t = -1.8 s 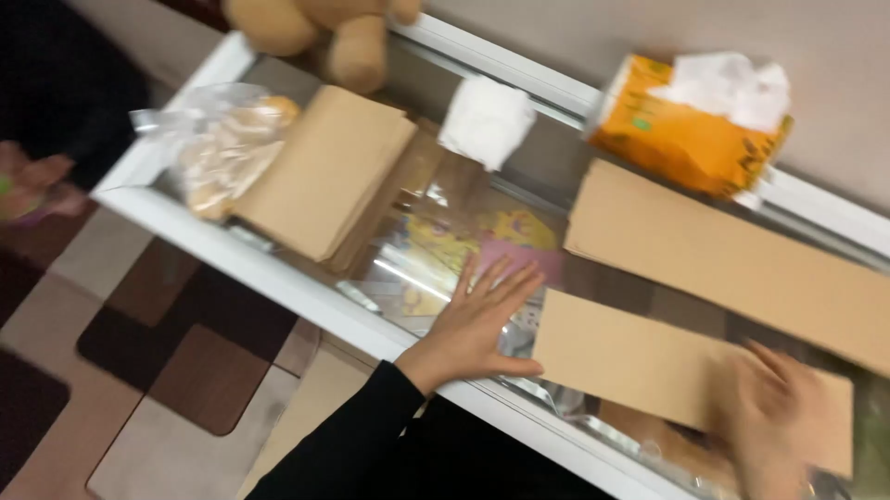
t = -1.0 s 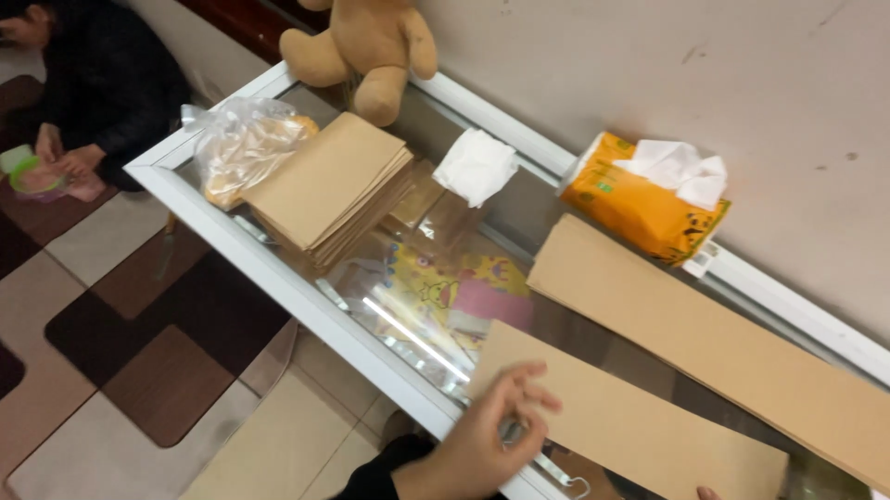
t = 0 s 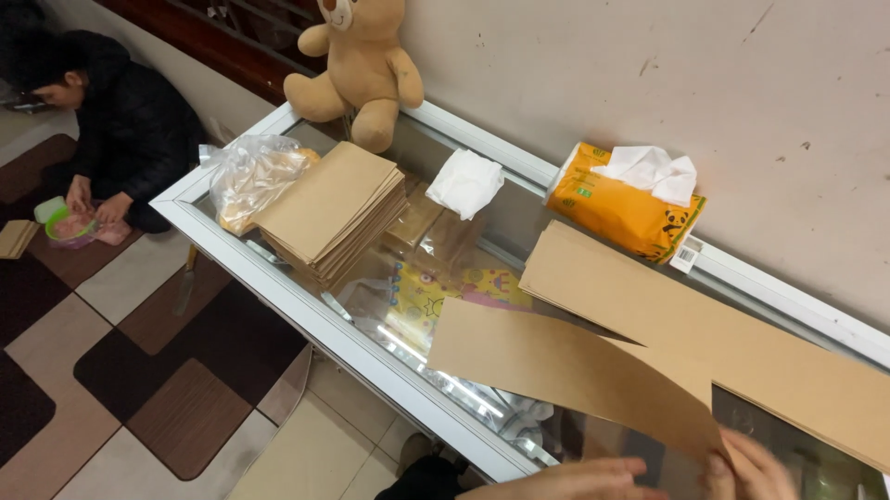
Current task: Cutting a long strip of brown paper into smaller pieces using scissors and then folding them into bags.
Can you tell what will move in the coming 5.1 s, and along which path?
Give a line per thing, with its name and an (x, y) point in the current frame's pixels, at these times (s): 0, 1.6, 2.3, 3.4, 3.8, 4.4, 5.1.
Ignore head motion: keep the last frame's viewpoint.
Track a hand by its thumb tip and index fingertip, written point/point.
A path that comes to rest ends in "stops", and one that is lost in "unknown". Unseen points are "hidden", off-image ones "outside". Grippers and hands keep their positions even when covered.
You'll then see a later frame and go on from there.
black and blue scissors: hidden outside outside (620, 386) (618, 393) (617, 396) (617, 386)
brown paper piece: (584, 368) (513, 280) (504, 285) (512, 271) stops
left hand: (629, 465)/(640, 471) (631, 346)/(623, 347) (613, 328)/(616, 322) (615, 331)/(623, 327) (614, 331)/(621, 328) (611, 328)/(623, 328) (612, 327)/(630, 344)
right hand: (714, 454)/(704, 433) outside outside (619, 409)/(599, 386) (616, 417)/(599, 416) (608, 426)/(601, 404) (605, 415)/(603, 390)

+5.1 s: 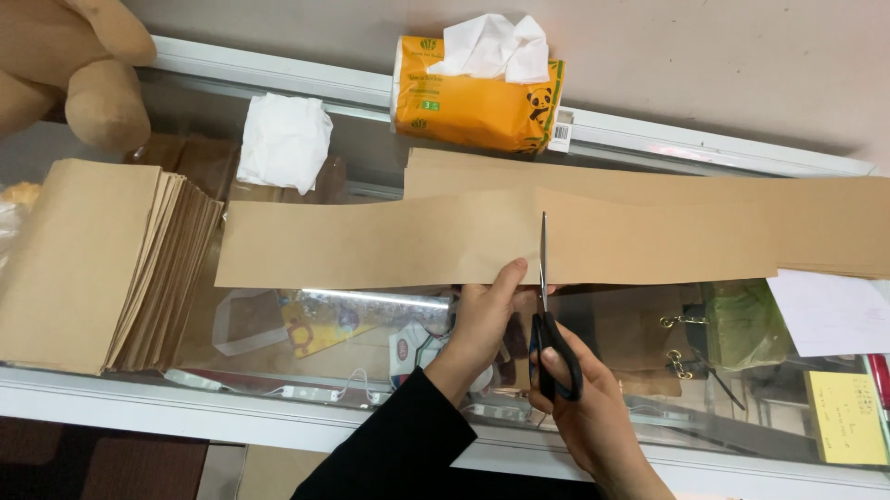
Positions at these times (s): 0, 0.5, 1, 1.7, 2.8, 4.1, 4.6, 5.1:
black and blue scissors: (547, 314) (546, 315) (545, 313) (550, 302) (549, 289) (708, 300) stops
brown paper piece: (385, 242) (386, 241) (385, 241) (386, 244) (387, 242) (576, 358) (605, 286) (475, 335)
left hand: (523, 261)/(545, 268) (524, 259)/(544, 273) (526, 260)/(545, 261) (527, 264)/(547, 281) (525, 263)/(530, 264) (569, 468)/(572, 450) (448, 354)/(467, 338) (443, 312)/(447, 290)
right hand: (546, 354)/(535, 320) (542, 355)/(532, 317) (545, 351)/(533, 318) (548, 341)/(536, 310) (551, 322)/(545, 326) (653, 308)/(590, 343) (648, 379)/(635, 378) (523, 397)/(524, 417)

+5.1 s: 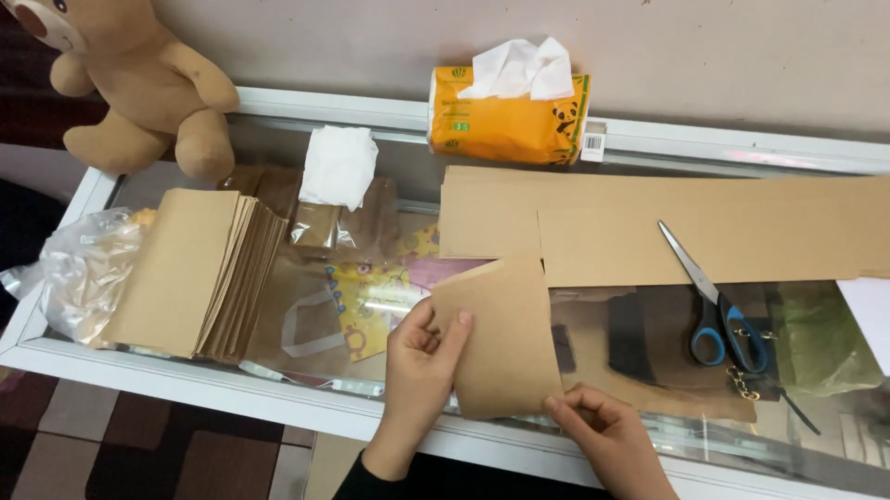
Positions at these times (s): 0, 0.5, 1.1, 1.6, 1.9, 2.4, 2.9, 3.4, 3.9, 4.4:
brown paper piece: (498, 337) (543, 378) (557, 393) (560, 390) (561, 386) (561, 383) (572, 412) (527, 345) (521, 337) (524, 333)
left hand: (460, 312)/(468, 293) (518, 342)/(516, 312) (537, 354)/(537, 328) (527, 343)/(529, 325) (529, 344)/(531, 326) (531, 342)/(533, 324) (564, 367)/(538, 292) (469, 314)/(472, 274) (550, 356)/(540, 304) (469, 337)/(468, 288)
right hand: (550, 402)/(551, 422) (610, 348)/(611, 330) (566, 336)/(567, 314) (595, 345)/(600, 312) (596, 339)/(600, 320) (598, 340)/(599, 321) (575, 348)/(587, 349) (592, 317)/(590, 328) (590, 316)/(596, 332) (595, 317)/(599, 331)

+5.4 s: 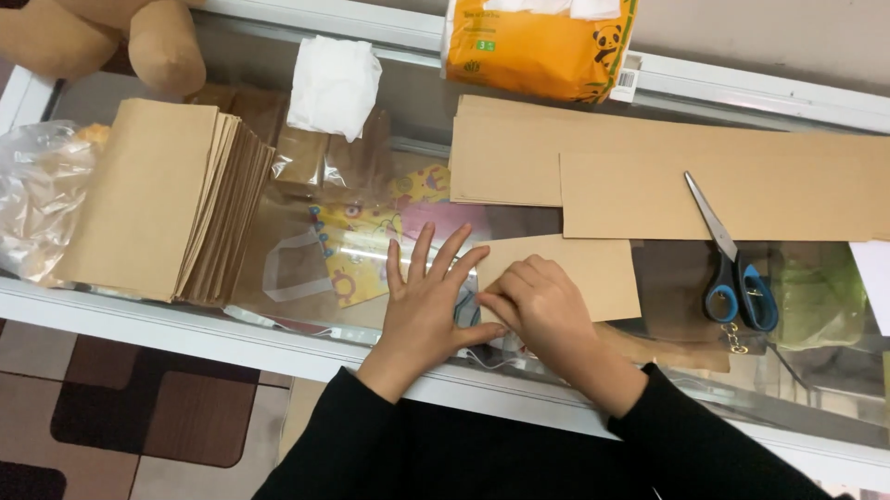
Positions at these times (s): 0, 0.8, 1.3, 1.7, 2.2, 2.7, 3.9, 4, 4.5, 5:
brown paper piece: (563, 276) (554, 279) (562, 285) (559, 283) (552, 282) (556, 286) (530, 362) (485, 355) (482, 250) (481, 247)
left hand: (505, 338)/(484, 251) (504, 339)/(470, 235) (503, 338)/(464, 233) (504, 343)/(479, 258) (493, 367)/(477, 253) (505, 365)/(477, 247) (433, 328)/(512, 321) (454, 321)/(493, 321) (488, 271)/(486, 291) (515, 284)/(520, 299)
right hand: (479, 295)/(495, 296) (474, 295)/(489, 297) (469, 253)/(487, 259) (471, 277)/(490, 282) (480, 327)/(493, 330) (607, 294)/(642, 273) (696, 429)/(711, 383) (735, 391)/(715, 364) (745, 290)/(739, 275) (719, 310)/(752, 284)

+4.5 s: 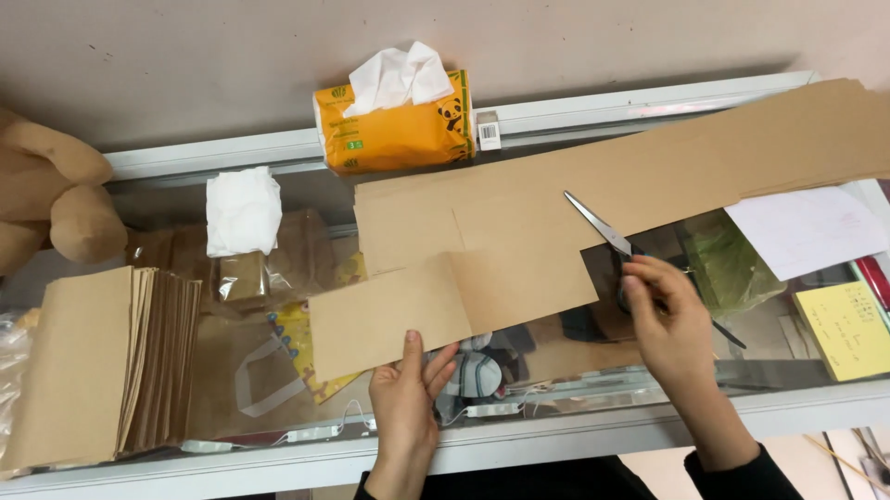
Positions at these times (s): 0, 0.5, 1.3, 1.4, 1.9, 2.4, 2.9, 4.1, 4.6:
black and blue scissors: (626, 253) (630, 258) (544, 424) (531, 409) (491, 379) (495, 380) (496, 382) (486, 387) (487, 371)
brown paper piece: (403, 315) (400, 313) (390, 323) (390, 326) (375, 336) (375, 336) (376, 335) (365, 344) (385, 341)
left hand: (413, 333)/(418, 351) (439, 338)/(450, 349) (434, 342)/(435, 337) (434, 345)/(436, 341) (430, 350)/(438, 357) (429, 350)/(441, 358) (428, 350)/(437, 355) (418, 338)/(431, 358) (428, 345)/(417, 323)
right hand: (632, 282)/(626, 269) (636, 302)/(657, 269) (576, 454)/(540, 436) (554, 438)/(522, 423) (504, 409)/(494, 414) (510, 409)/(495, 411) (507, 417)/(491, 408) (501, 433)/(482, 399) (504, 411)/(479, 395)

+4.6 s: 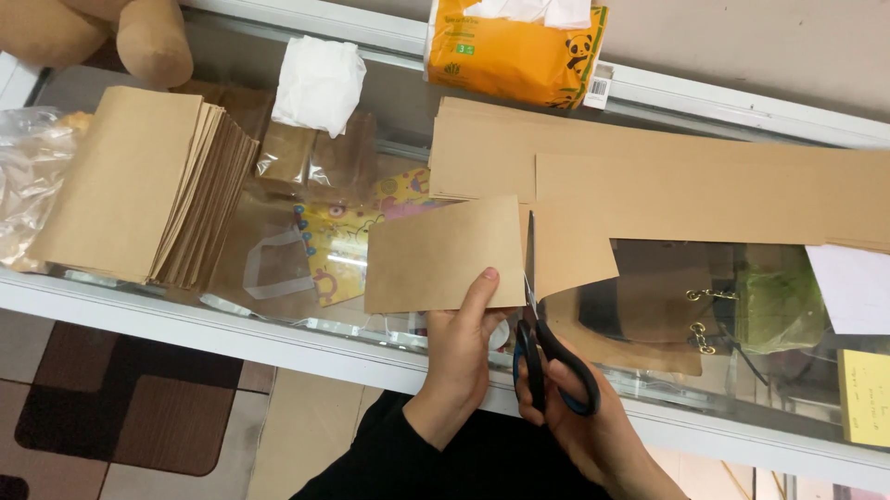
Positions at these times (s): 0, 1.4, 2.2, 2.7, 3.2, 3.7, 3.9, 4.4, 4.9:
black and blue scissors: (535, 319) (533, 316) (530, 318) (533, 313) (570, 318) (749, 296) (751, 295) (761, 299) (761, 299)
brown paper piece: (445, 257) (448, 260) (449, 262) (445, 262) (424, 255) (469, 234) (526, 248) (571, 231) (540, 250)
brown paper piece: hidden hidden hidden hidden (563, 250) (563, 250) (563, 250) (563, 250) (544, 252)
left hand: (492, 274)/(479, 252) (493, 277)/(492, 262) (493, 280)/(494, 268) (492, 283)/(485, 259) (464, 272)/(451, 253) (529, 274)/(532, 268) (564, 272)/(581, 271) (557, 285)/(552, 248) (492, 277)/(466, 229)
right hand: (550, 361)/(518, 340) (548, 361)/(521, 356) (537, 363)/(517, 354) (539, 359)/(523, 354) (566, 374)/(564, 323) (741, 341)/(750, 329) (750, 339)/(747, 331) (631, 267)/(651, 245) (605, 264)/(601, 270)

